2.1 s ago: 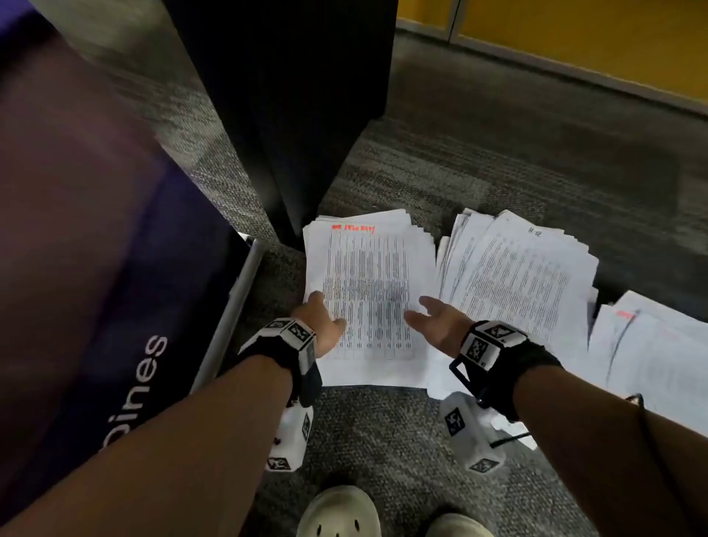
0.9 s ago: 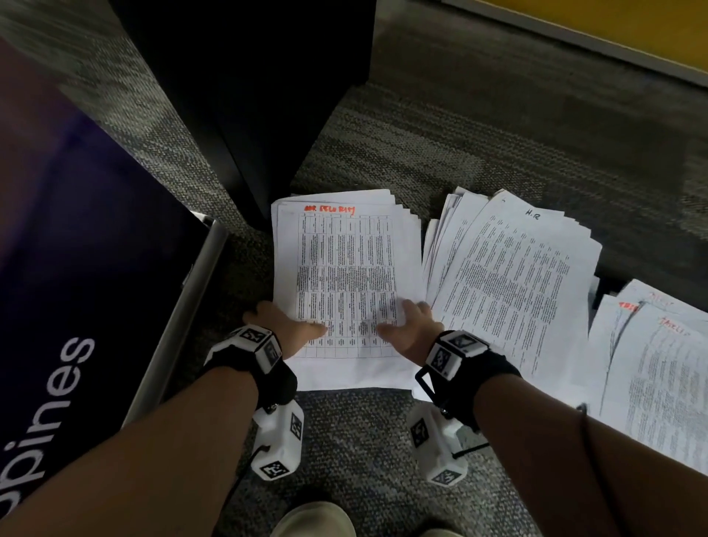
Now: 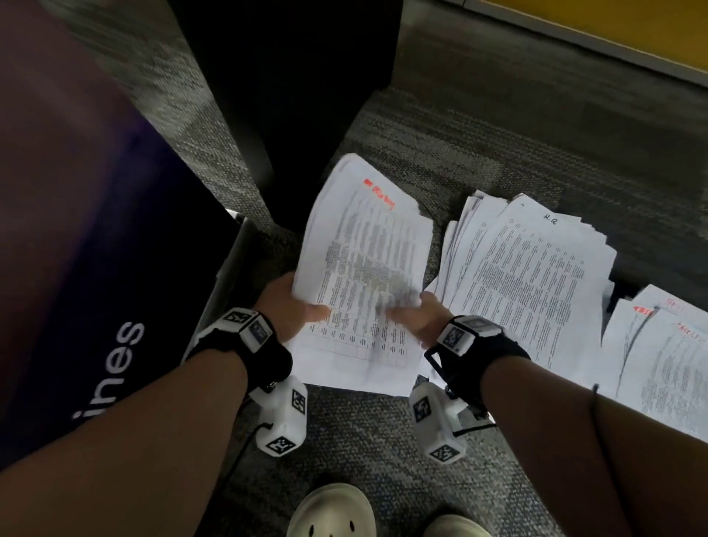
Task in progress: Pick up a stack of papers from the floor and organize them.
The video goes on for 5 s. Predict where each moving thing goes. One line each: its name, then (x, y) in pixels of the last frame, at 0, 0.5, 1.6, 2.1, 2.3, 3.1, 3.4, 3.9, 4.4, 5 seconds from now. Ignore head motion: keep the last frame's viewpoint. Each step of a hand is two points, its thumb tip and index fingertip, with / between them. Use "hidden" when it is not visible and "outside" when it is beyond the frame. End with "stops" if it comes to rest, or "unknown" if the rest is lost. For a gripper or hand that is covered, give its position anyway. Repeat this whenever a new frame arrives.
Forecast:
stack of printed papers: (360, 282) (365, 249) hidden hidden hidden hidden hidden hidden hidden hidden
left hand: (328, 314)/(321, 287) (324, 247)/(330, 181) unknown
right hand: (391, 312)/(416, 298) (439, 210)/(469, 229) unknown

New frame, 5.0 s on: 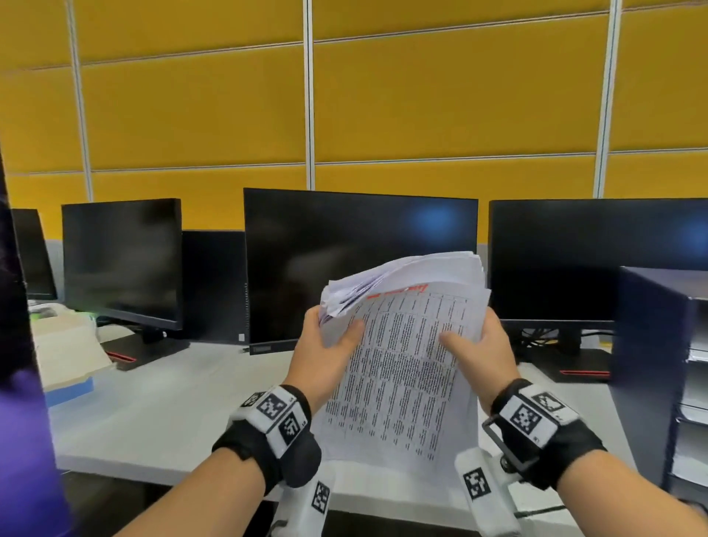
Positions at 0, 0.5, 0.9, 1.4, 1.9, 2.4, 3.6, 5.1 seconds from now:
stack of printed papers: (400, 363) (402, 356) (412, 358) (411, 359) (412, 360) (413, 362) (444, 365) (439, 360)
left hand: (361, 314)/(335, 303) (354, 306)/(336, 297) (368, 318)/(340, 302) (346, 309)/(345, 300) (347, 311)/(345, 295) (354, 314)/(355, 299) (244, 304)/(246, 315) (388, 282)/(386, 276)
right hand: (442, 334)/(454, 305) (441, 326)/(455, 292) (451, 344)/(452, 318) (452, 346)/(453, 323) (453, 346)/(455, 323) (452, 346)/(454, 322) (481, 336)/(485, 324) (480, 333)/(484, 323)

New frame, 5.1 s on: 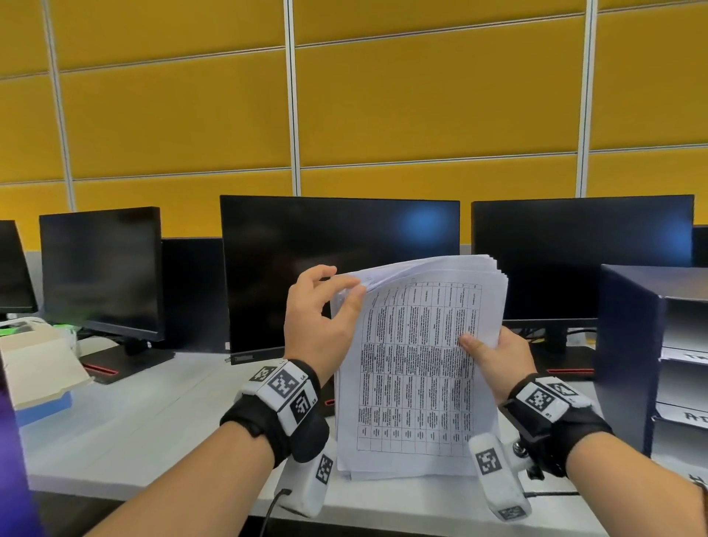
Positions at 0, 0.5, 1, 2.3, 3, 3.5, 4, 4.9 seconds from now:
stack of printed papers: (418, 365) (422, 368) (421, 368) (421, 372) (455, 367) (482, 343) (435, 363) (429, 346)
thin bundle of printed sheets: hidden hidden hidden hidden (315, 344) (291, 325) (330, 311) hidden
left hand: (363, 288)/(360, 282) (354, 286)/(358, 289) (339, 278)/(346, 287) (330, 297)/(342, 300) (227, 292)/(236, 292) (188, 304)/(202, 300) (315, 277)/(320, 273) (370, 287)/(368, 281)
right hand: (461, 336)/(465, 326) (464, 340)/(466, 327) (465, 341)/(466, 328) (468, 341)/(467, 328) (508, 336)/(513, 328) (534, 313)/(538, 303) (476, 316)/(484, 314) (477, 317)/(480, 303)

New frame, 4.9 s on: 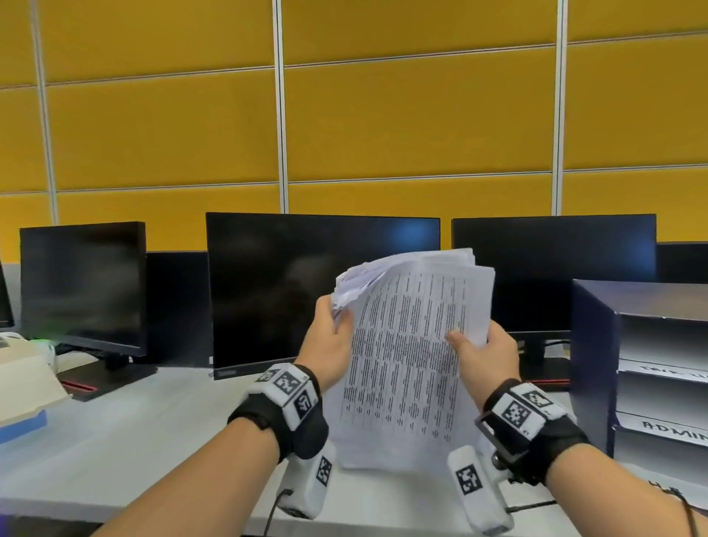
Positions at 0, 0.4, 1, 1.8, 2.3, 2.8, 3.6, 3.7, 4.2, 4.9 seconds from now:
stack of printed papers: (407, 360) (413, 371) (421, 370) (410, 369) (413, 378) (416, 380) (413, 380) (413, 381) (425, 384) (416, 382)
thin bundle of printed sheets: hidden hidden hidden hidden hidden hidden (338, 333) (337, 333) (288, 351) (318, 367)
left hand: (350, 304)/(349, 297) (368, 325)/(339, 316) (383, 318)/(356, 307) (364, 314)/(353, 329) (347, 295)/(346, 302) (320, 297)/(325, 308) (311, 308)/(305, 305) (319, 317)/(315, 316) (207, 312)/(211, 322) (310, 300)/(306, 308)
right hand: (453, 331)/(456, 318) (448, 351)/(480, 311) (456, 340)/(472, 307) (448, 352)/(451, 325) (453, 351)/(461, 321) (457, 351)/(465, 322) (452, 350)/(459, 321) (453, 350)/(460, 322) (466, 350)/(469, 325) (460, 348)/(461, 325)

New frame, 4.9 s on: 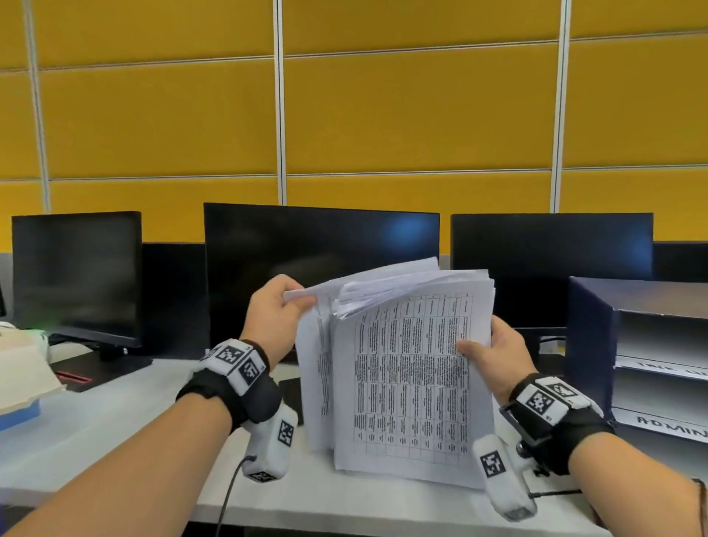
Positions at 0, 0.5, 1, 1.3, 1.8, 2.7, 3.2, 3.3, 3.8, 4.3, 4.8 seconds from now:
stack of printed papers: (414, 376) (412, 373) (404, 364) (400, 366) (400, 378) (399, 380) (406, 381) (407, 380) (404, 380) (404, 386) (404, 386)
left hand: (310, 293)/(306, 301) (339, 307)/(341, 315) (358, 317)/(354, 310) (358, 309)/(336, 303) (360, 324)/(332, 288) (351, 317)/(325, 309) (372, 296)/(367, 289) (369, 297)/(366, 294) (335, 281)/(340, 289) (315, 300)/(308, 307) (305, 315)/(306, 314)
right hand: (459, 343)/(459, 320) (458, 341)/(462, 322) (447, 332)/(447, 312) (440, 336)/(450, 301) (435, 323)/(437, 264) (439, 318)/(470, 278) (444, 324)/(459, 299) (444, 326)/(458, 299) (444, 325)/(452, 302) (446, 325)/(452, 306) (449, 325)/(454, 307)

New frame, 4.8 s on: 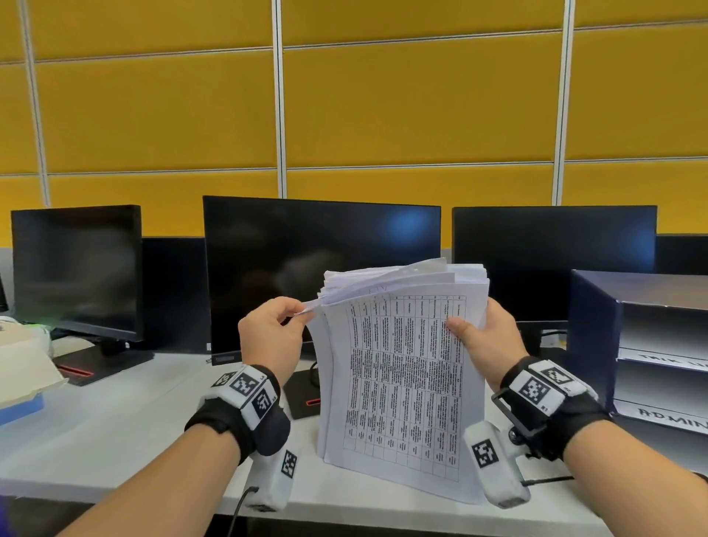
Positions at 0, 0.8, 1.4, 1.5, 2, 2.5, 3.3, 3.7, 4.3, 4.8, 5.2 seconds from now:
stack of printed papers: (405, 379) (407, 382) (410, 387) (412, 386) (425, 382) (436, 385) (410, 379) (417, 381) (413, 384) (411, 359) (413, 363)
printed sheets with punched holes: hidden hidden (317, 350) (314, 338) (272, 326) (258, 309) hidden hidden hidden hidden hidden
left hand: (306, 308)/(307, 307) (317, 324)/(319, 316) (299, 311)/(298, 321) (282, 312)/(283, 314) (186, 303)/(190, 310) (159, 286)/(164, 295) (323, 304)/(331, 309) (344, 354)/(343, 327) (361, 330)/(348, 307) (368, 316)/(350, 309) (362, 309)/(347, 297)
right hand: (450, 318)/(456, 300) (453, 320)/(456, 302) (457, 321)/(460, 304) (457, 323)/(461, 304) (471, 321)/(479, 302) (487, 323)/(495, 303) (462, 318)/(461, 304) (468, 322)/(473, 306) (455, 330)/(473, 297) (443, 323)/(460, 299) (452, 334)/(462, 310)

